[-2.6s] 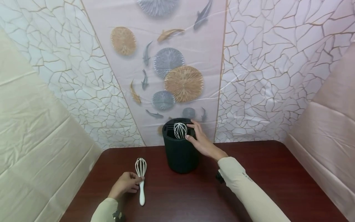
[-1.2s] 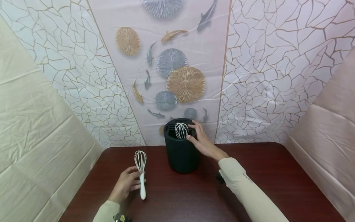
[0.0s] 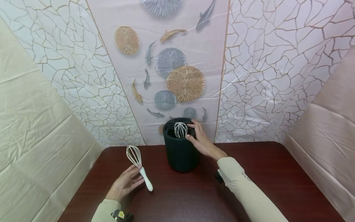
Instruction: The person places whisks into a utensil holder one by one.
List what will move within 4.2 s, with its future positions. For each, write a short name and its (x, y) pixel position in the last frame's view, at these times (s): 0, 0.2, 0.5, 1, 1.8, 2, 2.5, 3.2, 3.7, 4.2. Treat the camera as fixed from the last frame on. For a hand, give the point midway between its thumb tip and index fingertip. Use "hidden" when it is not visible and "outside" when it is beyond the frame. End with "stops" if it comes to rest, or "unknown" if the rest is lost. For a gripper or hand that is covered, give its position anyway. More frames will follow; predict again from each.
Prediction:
white whisk: (140, 167) (140, 166) (139, 165) (138, 162) (136, 157) (135, 155) (135, 143) (140, 131) (145, 126) (149, 123)
left hand: (145, 164) (145, 164) (143, 163) (142, 158) (140, 154) (140, 151) (140, 140) (144, 128) (149, 123) (154, 121)

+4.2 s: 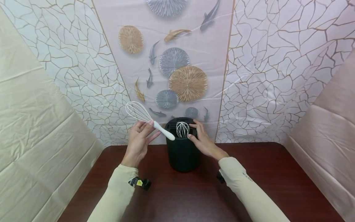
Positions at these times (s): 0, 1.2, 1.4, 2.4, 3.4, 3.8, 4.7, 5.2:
white whisk: (152, 122) (162, 120) (163, 120) (164, 116) (171, 123) (171, 127) (172, 128) (175, 130)
left hand: (156, 120) (166, 119) (167, 118) (169, 114) (175, 117) (175, 122) (177, 121) (182, 126)

